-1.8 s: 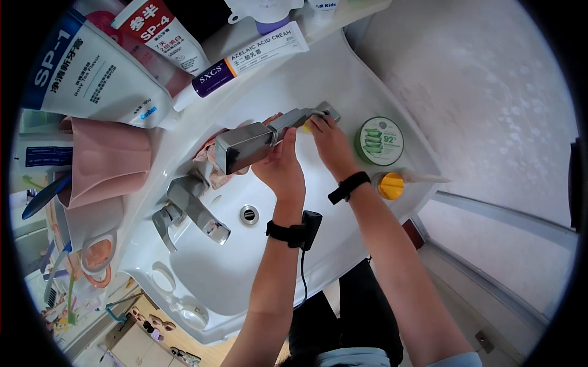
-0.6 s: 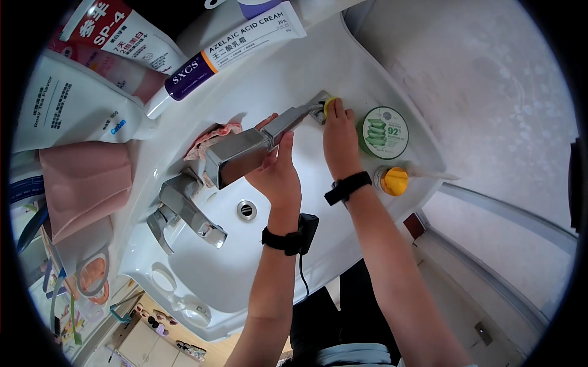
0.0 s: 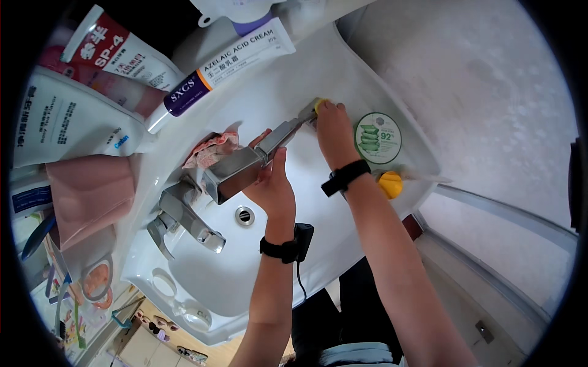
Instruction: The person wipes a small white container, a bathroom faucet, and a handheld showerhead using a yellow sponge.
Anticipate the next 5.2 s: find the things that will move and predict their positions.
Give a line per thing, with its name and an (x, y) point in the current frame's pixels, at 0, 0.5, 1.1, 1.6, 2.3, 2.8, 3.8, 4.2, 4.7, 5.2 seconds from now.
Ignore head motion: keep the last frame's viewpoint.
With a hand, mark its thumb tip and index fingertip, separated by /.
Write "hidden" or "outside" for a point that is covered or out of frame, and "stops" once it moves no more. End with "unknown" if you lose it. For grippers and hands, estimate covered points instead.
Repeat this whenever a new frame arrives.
yellow sponge: (320, 106) (321, 92) (332, 104) (360, 90) (334, 79) (335, 109) (317, 94) (324, 102) (344, 108) (346, 97)
chrome handheld showerhead: (253, 161) (261, 160) (266, 156) (258, 154) (264, 166) (268, 167) (270, 165) (269, 166) (268, 168) (269, 159)
left hand: (281, 146)/(257, 135) (287, 147)/(262, 139) (293, 146)/(268, 137) (287, 147)/(267, 138) (290, 156)/(271, 148) (294, 155)/(274, 150) (300, 153)/(279, 145) (299, 152)/(280, 145) (297, 154)/(278, 147) (297, 150)/(279, 142)
right hand: (322, 114)/(321, 112) (326, 99)/(325, 100) (336, 103)/(338, 101) (366, 81)/(347, 79) (354, 75)/(336, 73) (349, 109)/(340, 110) (316, 94)/(311, 93) (330, 106)/(324, 105) (347, 102)/(343, 103) (352, 98)/(350, 99)

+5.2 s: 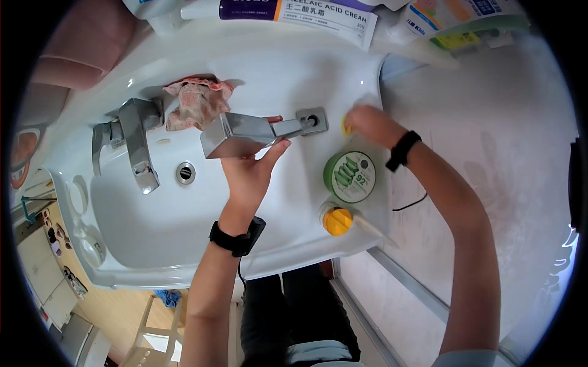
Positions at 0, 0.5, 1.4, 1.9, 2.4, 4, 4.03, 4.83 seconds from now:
yellow sponge: (346, 126) (301, 91) (299, 106) (312, 117) (326, 115) (360, 94) (361, 93) (459, 220)
chrome handheld showerhead: (253, 133) (256, 157) (268, 173) (239, 129) (241, 112) (322, 110) (322, 111) (332, 111)
left hand: (284, 142)/(272, 123) (286, 159)/(274, 136) (294, 164)/(284, 142) (273, 133)/(264, 125) (273, 117)/(266, 111) (320, 126)/(316, 112) (318, 129)/(314, 116) (214, 231)/(215, 213)
right hand: (351, 129)/(348, 129) (312, 99)/(308, 96) (308, 102)/(306, 103) (322, 123)/(317, 118) (336, 124)/(331, 123) (370, 104)/(367, 98) (372, 104)/(370, 97) (472, 206)/(457, 195)

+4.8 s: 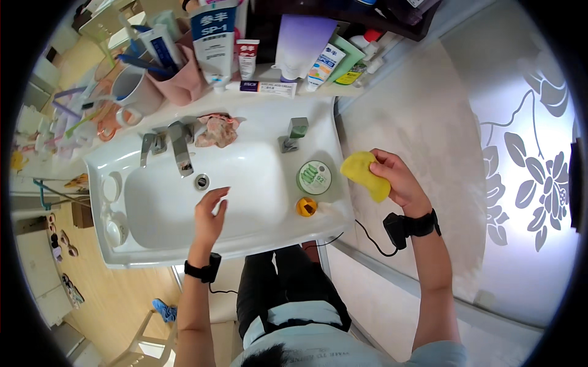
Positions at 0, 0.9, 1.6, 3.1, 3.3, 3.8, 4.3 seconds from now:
yellow sponge: (365, 174) (143, 201) (129, 176) (128, 180) (146, 193) (128, 196) (114, 236)
round white lid: (111, 186) (110, 188) (96, 197) (95, 240) (106, 259) (111, 257) (108, 251)
left hand: (224, 202)/(226, 189) (124, 200)/(107, 180) (105, 209)/(90, 186) (104, 250)/(90, 229) (116, 268)/(100, 250) (123, 265)/(103, 247) (121, 259)/(101, 242)
right hand: (369, 163)/(359, 160) (139, 199)/(144, 198) (129, 181)/(128, 176) (137, 187)/(127, 183) (154, 195)/(145, 193) (134, 193)/(124, 190) (121, 236)/(113, 233)

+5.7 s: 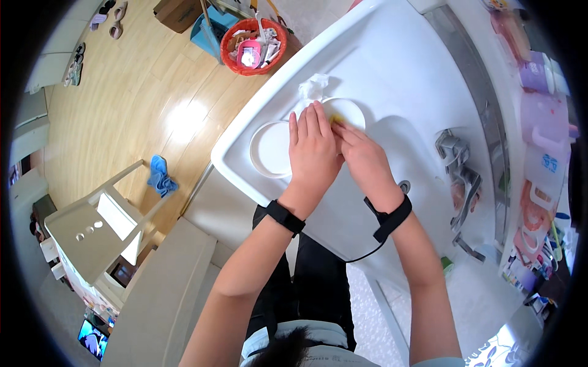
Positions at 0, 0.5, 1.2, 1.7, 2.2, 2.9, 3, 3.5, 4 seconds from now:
yellow sponge: (338, 120) (344, 127) (338, 141) (380, 89) (380, 100) (375, 86) (373, 91) (399, 109) (417, 126)
left hand: (338, 148)/(318, 103) (336, 142)/(320, 104) (337, 145)/(319, 103) (333, 151)/(315, 103) (334, 153)/(314, 105) (331, 154)/(315, 104) (331, 152)/(313, 104) (328, 154)/(312, 104) (323, 153)/(308, 103)
right hand: (347, 148)/(338, 133) (351, 148)/(341, 135) (355, 150)/(348, 141) (381, 112)/(379, 92) (383, 116)/(379, 96) (381, 108)/(375, 86) (382, 114)/(376, 93) (398, 127)/(396, 105) (413, 144)/(420, 126)

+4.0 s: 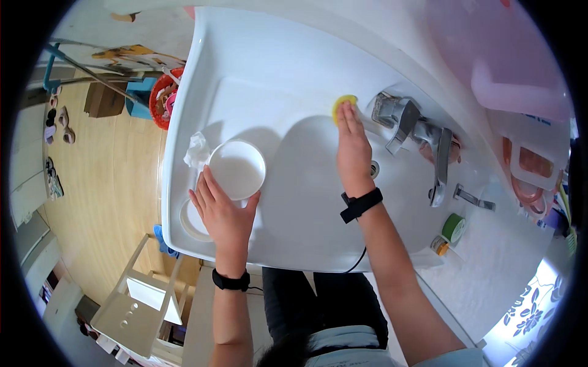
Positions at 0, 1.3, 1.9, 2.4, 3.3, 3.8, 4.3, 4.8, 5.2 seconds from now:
yellow sponge: (344, 107) (388, 141) (365, 126) (388, 132) (384, 124) (388, 123) (383, 120) (324, 110) (383, 119)
small white container: (237, 170) (235, 168) (235, 166) (229, 164) (218, 162) (237, 166) stops
left hand: (251, 194)/(206, 166) (250, 191)/(205, 162) (249, 189)/(205, 161) (239, 184)/(197, 158) (230, 180)/(188, 157) (223, 223)/(185, 195) (261, 243)/(246, 209) (267, 244)/(261, 208) unknown
right hand: (348, 130)/(346, 106) (388, 156)/(388, 137) (373, 144)/(370, 125) (393, 138)/(397, 121) (382, 137)/(390, 122) (386, 137)/(391, 120) (378, 138)/(392, 116) (332, 127)/(353, 101) (365, 134)/(395, 119)

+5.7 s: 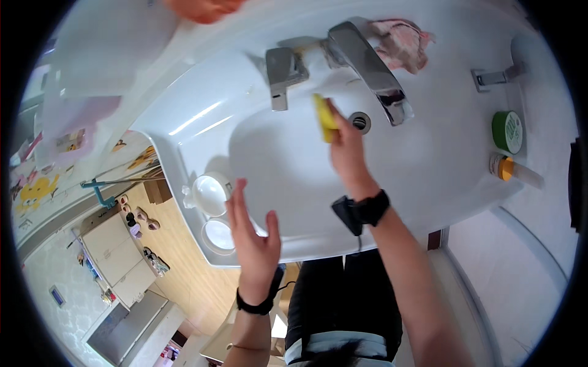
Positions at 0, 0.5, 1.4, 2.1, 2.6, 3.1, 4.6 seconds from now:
yellow sponge: (324, 118) (286, 138) (278, 82) hidden hidden (303, 49) (359, 75)
left hand: (267, 214)/(241, 180) (247, 232)/(219, 205) (227, 260)/(206, 238) (243, 263)/(219, 244) (247, 265)/(222, 250) (248, 271)/(227, 256) (293, 131)/(286, 112)
right hand: (334, 127)/(328, 98) (294, 152)/(283, 129) (292, 102)/(279, 80) (307, 63)/(312, 58) (303, 54)/(307, 52) (295, 45)/(304, 44) (353, 71)/(349, 51)

